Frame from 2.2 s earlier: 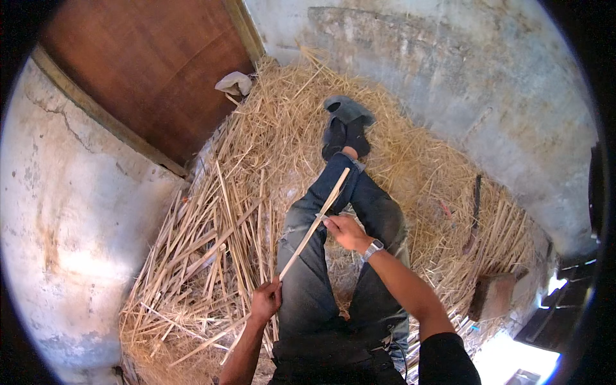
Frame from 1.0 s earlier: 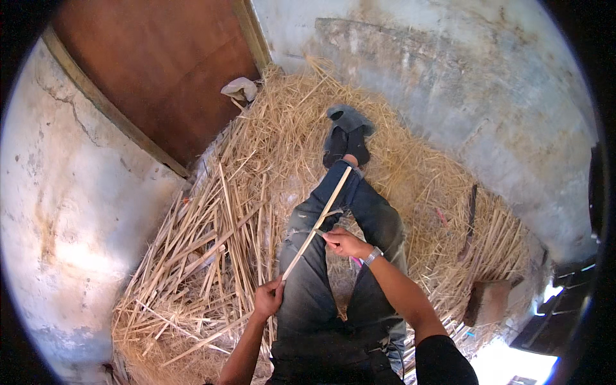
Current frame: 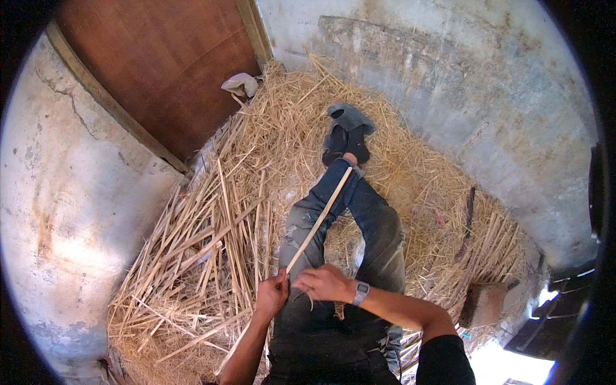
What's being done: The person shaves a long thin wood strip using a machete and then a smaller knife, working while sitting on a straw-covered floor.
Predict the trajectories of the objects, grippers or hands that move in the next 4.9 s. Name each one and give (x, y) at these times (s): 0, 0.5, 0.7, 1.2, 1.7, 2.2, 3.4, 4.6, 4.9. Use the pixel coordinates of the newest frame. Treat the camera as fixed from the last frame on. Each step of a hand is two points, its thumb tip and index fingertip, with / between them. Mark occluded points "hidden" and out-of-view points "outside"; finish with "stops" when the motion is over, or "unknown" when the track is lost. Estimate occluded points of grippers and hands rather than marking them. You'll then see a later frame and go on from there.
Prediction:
long thin wood strip: (290, 268) (289, 267) (285, 275) (277, 279) (279, 274) (279, 274) (280, 274) (293, 274) (293, 274)
small knife with pink handle: (320, 283) (442, 221) (424, 230) (343, 215) (343, 217) (329, 244) (328, 252) (347, 246) (345, 248)
left hand: (286, 279)/(285, 275) (280, 285)/(280, 279) (276, 290)/(276, 283) (267, 297)/(266, 290) (270, 294)/(269, 283) (271, 294)/(270, 285) (271, 291)/(272, 282) (278, 290)/(278, 289) (279, 292)/(280, 286)
right hand: (307, 283)/(303, 282) (431, 213)/(453, 198) (421, 226)/(426, 213) (335, 206)/(340, 212) (337, 209)/(340, 215) (317, 235)/(321, 240) (314, 245)/(320, 256) (331, 243)/(336, 242) (331, 247)/(335, 245)

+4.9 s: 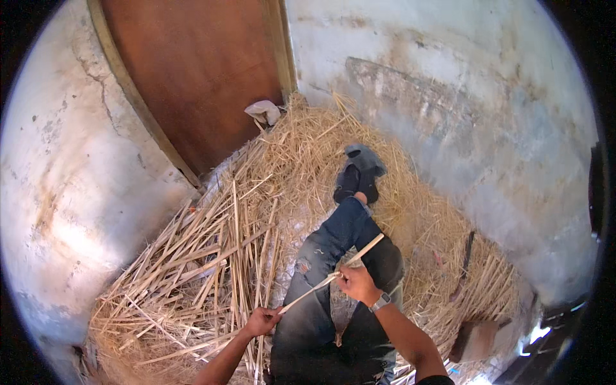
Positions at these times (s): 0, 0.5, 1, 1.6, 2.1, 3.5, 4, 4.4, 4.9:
long thin wood strip: (297, 300) (283, 307) (276, 315) (290, 311) (286, 309) (300, 315) (322, 300) (330, 286) (330, 290)
small knife with pink handle: (352, 280) (430, 258) (356, 262) (342, 271) (328, 285) (413, 212) (375, 237) (369, 258) (383, 227)
left hand: (282, 315)/(283, 310) (278, 322)/(277, 316) (269, 328)/(267, 322) (295, 310)/(295, 301) (295, 304)/(294, 296) (291, 328)/(292, 313) (311, 320)/(312, 303) (323, 304)/(328, 280) (323, 308)/(332, 285)
right hand: (339, 278)/(343, 276) (420, 254)/(423, 258) (342, 259)/(351, 251) (335, 266)/(332, 274) (315, 275)/(325, 281) (395, 197)/(399, 206) (359, 232)/(356, 236) (366, 250)/(360, 256) (376, 221)/(383, 228)

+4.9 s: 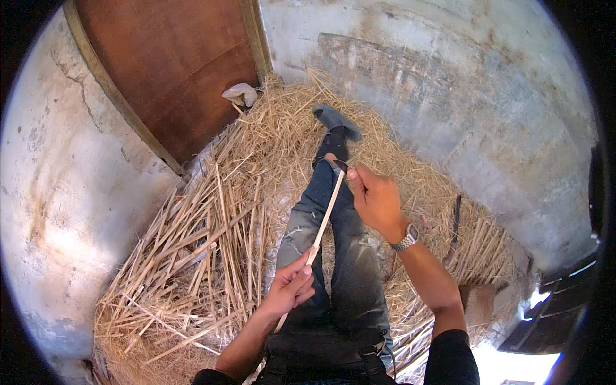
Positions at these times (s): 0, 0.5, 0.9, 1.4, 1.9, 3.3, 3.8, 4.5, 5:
long thin wood strip: (314, 251) (318, 245) (319, 240) (313, 238) (317, 242) (241, 85) (224, 76) (220, 87) (318, 145)
small knife with pink handle: (358, 181) (351, 210) (341, 228) (337, 236) (339, 248) (395, 271) stops
dark machete with wooden handle: (455, 232) (455, 232) (455, 232) (455, 232) hidden (461, 237) (448, 237) (448, 249) (467, 232)
left hand: (308, 270)/(316, 247) (317, 263)/(323, 241) (316, 255)/(325, 234) (310, 253)/(319, 232) (316, 251)/(316, 229) (253, 66)/(242, 51) (215, 35)/(204, 23) (203, 49)/(194, 31) (321, 133)/(313, 116)
right hand: (351, 176)/(359, 183) (343, 198)/(352, 204) (342, 219)/(341, 220) (336, 223)/(342, 227) (329, 251)/(340, 250) (445, 254)/(457, 252) (433, 257)/(445, 254) (449, 266)/(447, 272) (442, 256)/(443, 255)

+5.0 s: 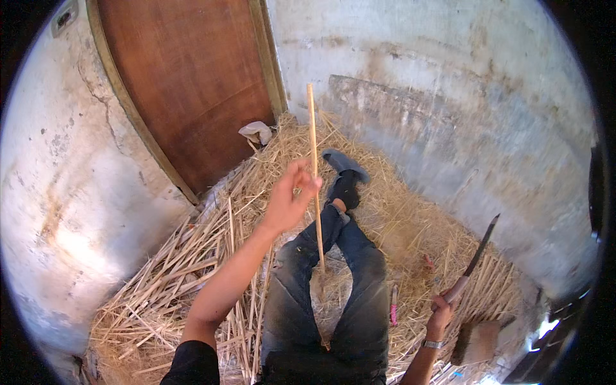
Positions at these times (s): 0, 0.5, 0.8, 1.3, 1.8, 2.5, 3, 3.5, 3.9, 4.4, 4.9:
long thin wood strip: (317, 191) (351, 193) (319, 186) (314, 194) (311, 199) (297, 191) (298, 195) (300, 198) (295, 200) (281, 200) (294, 192)
dark machete with wooden handle: (470, 270) (420, 231) (384, 227) (353, 244) (389, 215) (393, 230) (371, 227) (369, 220) (369, 227) (333, 272) (339, 277)
left hand: (319, 180)/(313, 163) (377, 112)/(380, 113) (316, 70)/(334, 87) (294, 80)/(318, 101) (256, 89)/(306, 99) (241, 95)/(291, 97) (235, 96)/(288, 102) (244, 98)/(294, 108) (235, 102)/(286, 105) (209, 103)/(255, 106) (244, 95)/(268, 99)
right hand: (441, 296)/(443, 294) (409, 257)/(408, 242) (385, 270)/(383, 246) (379, 284)/(375, 253) (396, 290)/(397, 250) (399, 288)/(405, 253) (383, 295)/(385, 258) (372, 304)/(384, 261) (370, 306)/(377, 268) (349, 314)/(348, 287) (347, 299)/(347, 276)

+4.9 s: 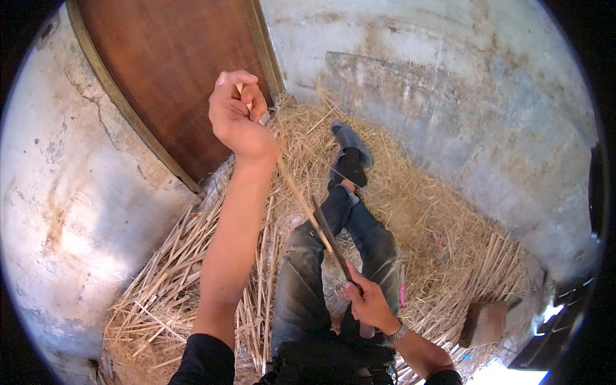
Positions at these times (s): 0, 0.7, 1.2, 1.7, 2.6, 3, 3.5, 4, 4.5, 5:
long thin wood strip: (287, 176) (273, 177) (269, 179) (297, 175) (277, 180) (271, 185) (294, 180) (296, 179) (296, 181) (265, 196)
dark machete with wooden handle: (341, 262) (342, 270) (346, 276) (353, 263) (359, 261) (365, 256) (376, 253) (363, 282) (364, 298) (363, 290)
left hand: (225, 77)/(252, 79) (203, 90)/(234, 84) (195, 94)/(224, 88) (275, 146)/(309, 157) (278, 177)/(289, 209) (268, 187)/(286, 207) (283, 181)/(305, 204) (283, 182)/(306, 202) (283, 182)/(308, 199) (248, 193)/(271, 209)
right hand: (351, 284)/(350, 259) (351, 294)/(350, 273) (354, 295)/(354, 276) (361, 292)/(363, 272) (363, 294)/(364, 274) (372, 290)/(373, 269) (379, 298)/(380, 275) (376, 306)/(375, 288) (375, 315)/(372, 297) (370, 313)/(369, 297)

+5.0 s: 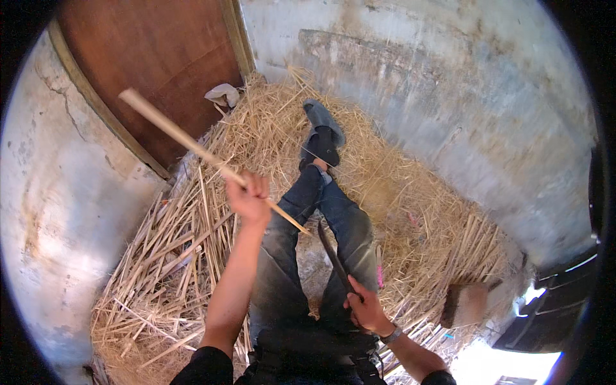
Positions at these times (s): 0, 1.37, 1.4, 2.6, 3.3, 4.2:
long thin wood strip: (234, 177) (248, 269) (249, 267) (288, 251) (282, 210) (335, 238)
dark machete with wooden handle: (342, 273) (379, 208) (378, 208) (378, 208) (319, 189) (317, 246)
left hand: (217, 175)/(241, 191) (163, 275)/(179, 287) (165, 273)/(180, 285) (214, 276)/(201, 267) (247, 284)/(253, 280) (319, 261)/(327, 265)
right hand: (350, 298)/(348, 280) (357, 224)/(363, 227) (356, 225)/(363, 228) (346, 221)/(357, 220) (323, 221)/(327, 213) (335, 266)/(347, 257)

